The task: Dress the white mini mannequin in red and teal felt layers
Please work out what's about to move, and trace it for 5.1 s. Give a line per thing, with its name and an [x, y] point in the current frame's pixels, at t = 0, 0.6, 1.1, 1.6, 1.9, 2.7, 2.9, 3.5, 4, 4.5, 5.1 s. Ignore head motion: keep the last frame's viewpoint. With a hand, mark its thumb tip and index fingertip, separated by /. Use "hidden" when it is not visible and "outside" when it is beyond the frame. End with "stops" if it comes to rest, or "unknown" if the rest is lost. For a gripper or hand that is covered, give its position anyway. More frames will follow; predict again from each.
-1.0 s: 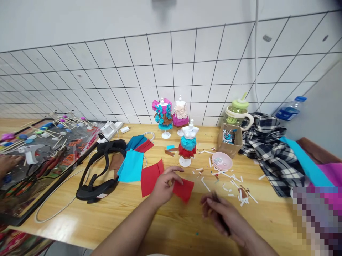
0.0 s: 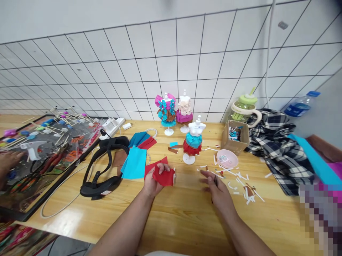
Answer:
red felt strip: [165, 176] [182, 187] [177, 183] [176, 179] [160, 163] [162, 163] [159, 162] [161, 163] stops
black thread snips: [215, 184] [212, 199] [214, 194] [218, 190] [184, 184] [175, 192] [172, 194] [205, 180] [224, 203] [196, 182] [218, 215]
left hand: [163, 169]/[161, 176] [175, 180]/[171, 183] [170, 173]/[166, 178] [167, 176]/[165, 176] [152, 167]/[149, 165] [152, 167]/[149, 164] [152, 166]/[149, 165] [153, 168]/[150, 165] stops
right hand: [206, 175]/[201, 172] [197, 188]/[199, 188] [200, 180]/[197, 180] [205, 183]/[202, 183] [190, 183]/[179, 172] [215, 189]/[201, 174] [178, 192]/[167, 180] [211, 181]/[202, 168] [232, 201]/[213, 186] [203, 181]/[194, 169] [228, 208]/[206, 193]

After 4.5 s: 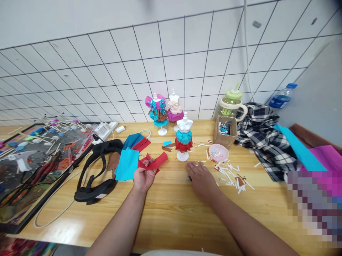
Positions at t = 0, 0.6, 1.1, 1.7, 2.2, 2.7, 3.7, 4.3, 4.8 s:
red felt strip: [157, 162] [157, 163] [158, 163] [158, 164] [159, 164] [159, 165] [164, 165] stops
black thread snips: [190, 178] [212, 208] [250, 180] [258, 176] hidden hidden [236, 178] [236, 187] [233, 189]
pile of white paper scraps: [233, 177] [233, 177] [238, 177] [236, 177] [236, 177] [228, 171] hidden hidden hidden
left hand: [148, 167]/[145, 165] [148, 168]/[145, 165] [149, 167]/[146, 166] [149, 167]/[147, 166] [149, 168]/[147, 166] [150, 166]/[148, 167] [209, 185]/[207, 176] [216, 170]/[218, 172] [214, 174]/[213, 174]
right hand: [197, 176]/[188, 166] [221, 200]/[200, 188] [244, 171]/[235, 163] [240, 171]/[238, 164] unknown

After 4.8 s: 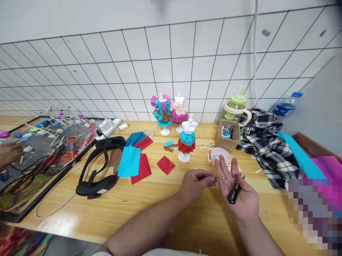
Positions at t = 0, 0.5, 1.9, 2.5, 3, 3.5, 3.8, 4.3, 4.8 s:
red felt strip: [166, 165] [166, 165] [165, 179] [172, 184] [172, 161] [195, 137] [203, 139] [195, 153] [196, 144]
white mini mannequin with red and teal skirt: [187, 138] [187, 138] [187, 138] [187, 138] [187, 138] [187, 138] [188, 139] [185, 150] [183, 152]
black thread snips: [235, 192] [237, 199] [201, 187] [217, 177] stops
left hand: [216, 176]/[215, 176] [226, 183]/[226, 179] [166, 181]/[166, 169] [173, 178]/[173, 180] [169, 161]/[171, 163] [184, 131]/[186, 111] [196, 129]/[197, 119] [190, 126]/[196, 127] [185, 132]/[189, 124]
right hand: [236, 174]/[233, 161] [234, 180]/[236, 166] [202, 190]/[198, 183] [177, 186]/[174, 175] [183, 162]/[178, 144] [208, 139]/[200, 138] [200, 144]/[204, 144] [189, 162]/[188, 161] [193, 147]/[192, 145]

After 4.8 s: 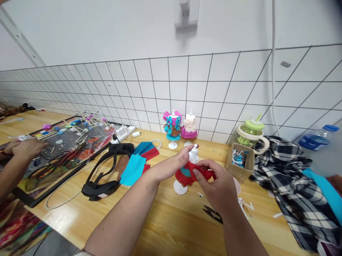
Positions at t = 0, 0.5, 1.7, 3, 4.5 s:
red felt strip: [198, 171] [199, 172] [199, 165] [198, 174] [186, 163]
white mini mannequin with red and teal skirt: [186, 172] [189, 177] [186, 172] [191, 181] [179, 172]
left hand: [189, 154]/[196, 145] [193, 172]/[199, 153] [184, 159]/[193, 155] [191, 160]/[195, 158] [184, 165]/[178, 147]
right hand: [195, 170]/[195, 168] [202, 169]/[202, 167] [209, 164]/[206, 163] [205, 166]/[200, 166] [187, 174]/[188, 166]

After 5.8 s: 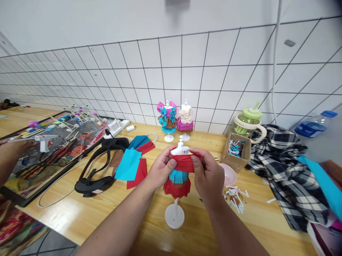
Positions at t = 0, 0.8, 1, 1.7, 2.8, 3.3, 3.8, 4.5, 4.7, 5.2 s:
red felt strip: [183, 163] [180, 162] [178, 164] [184, 161] [194, 157] [191, 160] [184, 163] [188, 167] [179, 174] [179, 203]
white mini mannequin with red and teal skirt: [178, 176] [177, 177] [174, 179] [183, 170] [186, 164] [184, 168] [177, 173] [179, 175] [168, 179] [169, 199]
left hand: [176, 159]/[181, 147] [169, 161]/[180, 150] [165, 160]/[180, 156] [177, 158]/[179, 152] [180, 157]/[179, 153] [190, 168]/[188, 150] [184, 171]/[186, 156] [183, 171]/[182, 154] [186, 183]/[187, 162] [177, 199]/[185, 196]
right hand: [194, 156]/[189, 153] [189, 155]/[186, 156] [187, 159]/[187, 159] [184, 162]/[186, 146] [192, 154]/[204, 147] [188, 159]/[199, 150] [186, 158]/[192, 152] [188, 155]/[192, 156] [187, 161]/[190, 162] [190, 194]/[192, 186]

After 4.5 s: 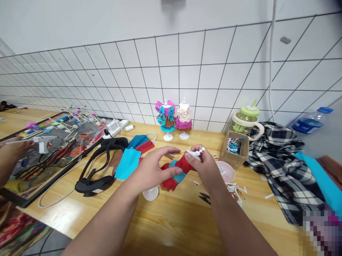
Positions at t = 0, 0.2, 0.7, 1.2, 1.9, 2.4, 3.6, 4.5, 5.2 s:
red felt strip: [185, 164] [176, 171] [178, 200] [180, 199] [182, 196] [184, 199] stops
white mini mannequin with red and teal skirt: [177, 171] [166, 176] [168, 196] [171, 195] [174, 190] stops
black thread snips: [205, 198] [205, 198] [205, 198] [205, 198] [205, 198] [202, 197] [203, 195] [203, 196] [198, 197]
bright teal felt sheet: [127, 164] [127, 164] [127, 164] [127, 164] [127, 164] [131, 162] [134, 173] [132, 194] [132, 194]
left hand: [182, 169]/[181, 152] [185, 181]/[186, 160] [177, 197]/[185, 194] [180, 196]/[181, 193] [176, 185]/[181, 180] [130, 175]/[132, 171] [131, 187]/[131, 187] [139, 159]/[141, 158] [136, 169]/[131, 165]
right hand: [187, 153]/[191, 154] [186, 158]/[189, 159] [189, 192]/[192, 183] [190, 193]/[188, 189] [192, 192]/[191, 185] [206, 198]/[203, 192] [206, 192]/[203, 187] [206, 190]/[203, 185] [201, 190]/[199, 183]

